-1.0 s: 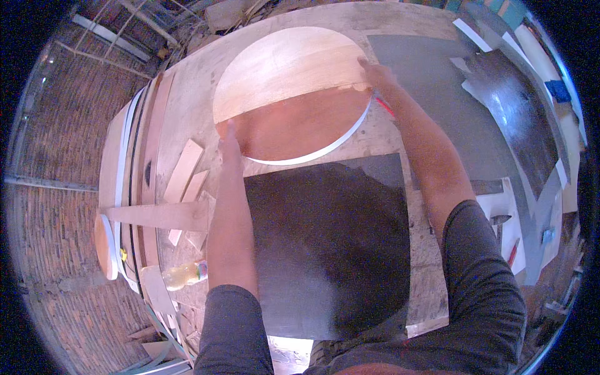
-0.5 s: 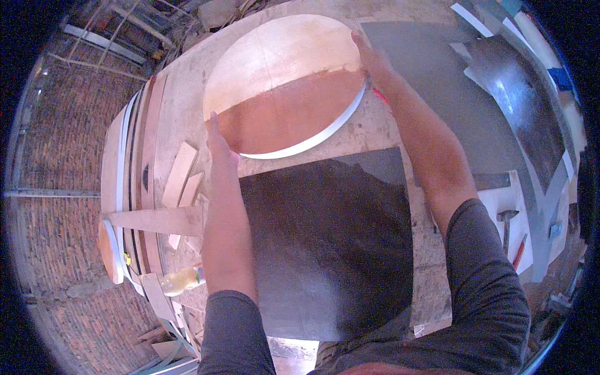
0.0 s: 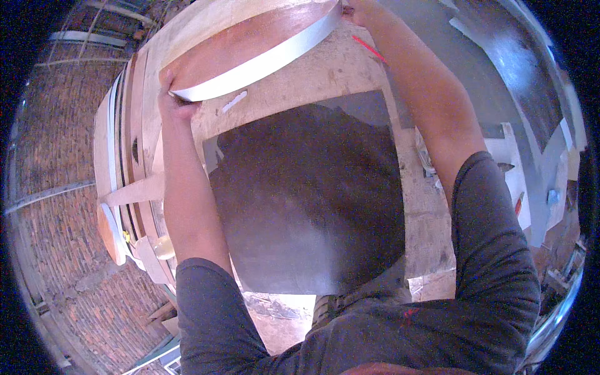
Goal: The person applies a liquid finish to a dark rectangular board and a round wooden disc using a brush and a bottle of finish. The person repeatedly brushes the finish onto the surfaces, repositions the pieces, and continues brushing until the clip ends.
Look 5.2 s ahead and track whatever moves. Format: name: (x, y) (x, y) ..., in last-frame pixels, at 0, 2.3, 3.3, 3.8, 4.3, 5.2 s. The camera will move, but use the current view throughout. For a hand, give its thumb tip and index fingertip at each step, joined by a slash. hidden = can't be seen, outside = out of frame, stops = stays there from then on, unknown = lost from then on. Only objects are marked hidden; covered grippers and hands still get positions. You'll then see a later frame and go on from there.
round wooden disc with white edge: (251, 49) outside (317, 209) (315, 206) (312, 196) (317, 194)
left hand: (169, 74)/(184, 69) (328, 369)/(348, 334) (253, 251)/(256, 244) (252, 245)/(253, 236) (246, 244)/(247, 235) (248, 240)/(250, 230)

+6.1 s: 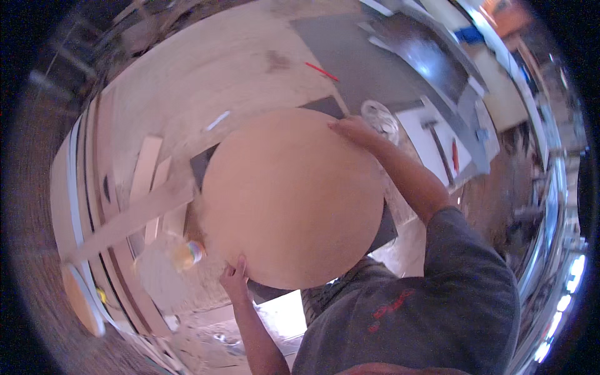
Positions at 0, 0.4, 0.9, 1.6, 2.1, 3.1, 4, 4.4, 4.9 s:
round wooden disc with white edge: (292, 197) (286, 201) (281, 197) (286, 197) (286, 195) (280, 199) (289, 203) (292, 200) (291, 206)
left hand: (242, 257)/(242, 257) (219, 262)/(217, 258) (205, 256)/(206, 253) (215, 249)/(215, 246) (217, 247)/(217, 244) (209, 260)/(210, 256) (226, 280)/(222, 278) (230, 284)/(225, 288) (231, 298)/(227, 296)
right hand: (333, 127)/(337, 133) (314, 128)/(325, 134) (315, 125)/(319, 122) (319, 120)/(323, 121) (318, 119)/(324, 120) (319, 126)/(313, 126) (331, 138)/(332, 140) (338, 141)/(341, 140) (341, 144)/(344, 141)

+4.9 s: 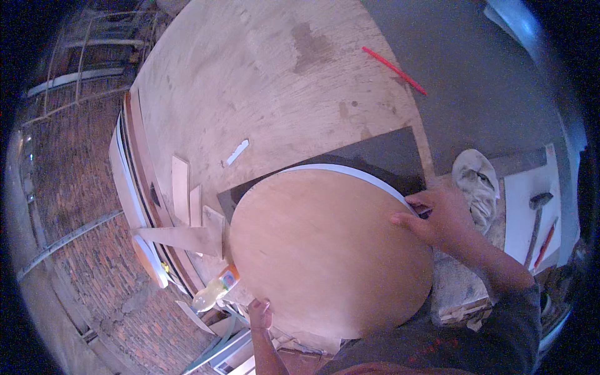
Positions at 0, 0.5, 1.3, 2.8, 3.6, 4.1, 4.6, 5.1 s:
round wooden disc with white edge: (330, 251) (330, 255) (330, 243) (335, 241) (326, 254) (324, 258) (331, 250) (326, 268)
square laminate sheet, dark on one side and white on the other: (330, 228) (330, 228) (330, 228) (330, 228) (330, 228) (330, 228) (344, 231) (338, 242)
left hand: (266, 303)/(264, 299) (267, 308)/(264, 303) (254, 283)/(254, 277) (280, 310)/(278, 314) (347, 313)/(351, 303) (350, 309)/(353, 294) (346, 299)/(346, 290) (333, 305)/(338, 297)
right hand: (400, 220)/(411, 202) (401, 227)/(414, 207) (386, 206)/(408, 193) (353, 212)/(359, 178) (256, 197)/(245, 161) (350, 245)/(331, 233) (383, 332)/(379, 329) (368, 313)/(352, 313)

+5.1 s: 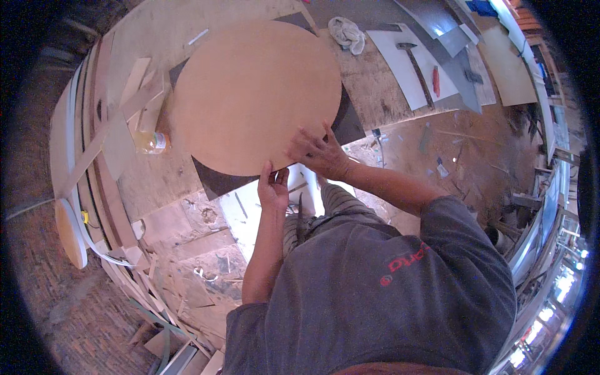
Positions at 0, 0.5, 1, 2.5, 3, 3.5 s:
round wooden disc with white edge: (256, 97) (267, 80) (222, 26) hidden hidden hidden
square laminate sheet, dark on one side and white on the other: (262, 101) (275, 96) (217, 20) (294, 135) (276, 124) (274, 109)
left hand: (266, 164)/(268, 161) (257, 148)/(262, 146) (276, 156)/(277, 143) (310, 217)/(304, 211) (302, 194)/(298, 189) (312, 197)/(299, 187)
right hand: (305, 164)/(287, 150) (301, 136)/(288, 123) outside (286, 61)/(280, 57) (256, 49)/(256, 46) (259, 47)/(250, 36)

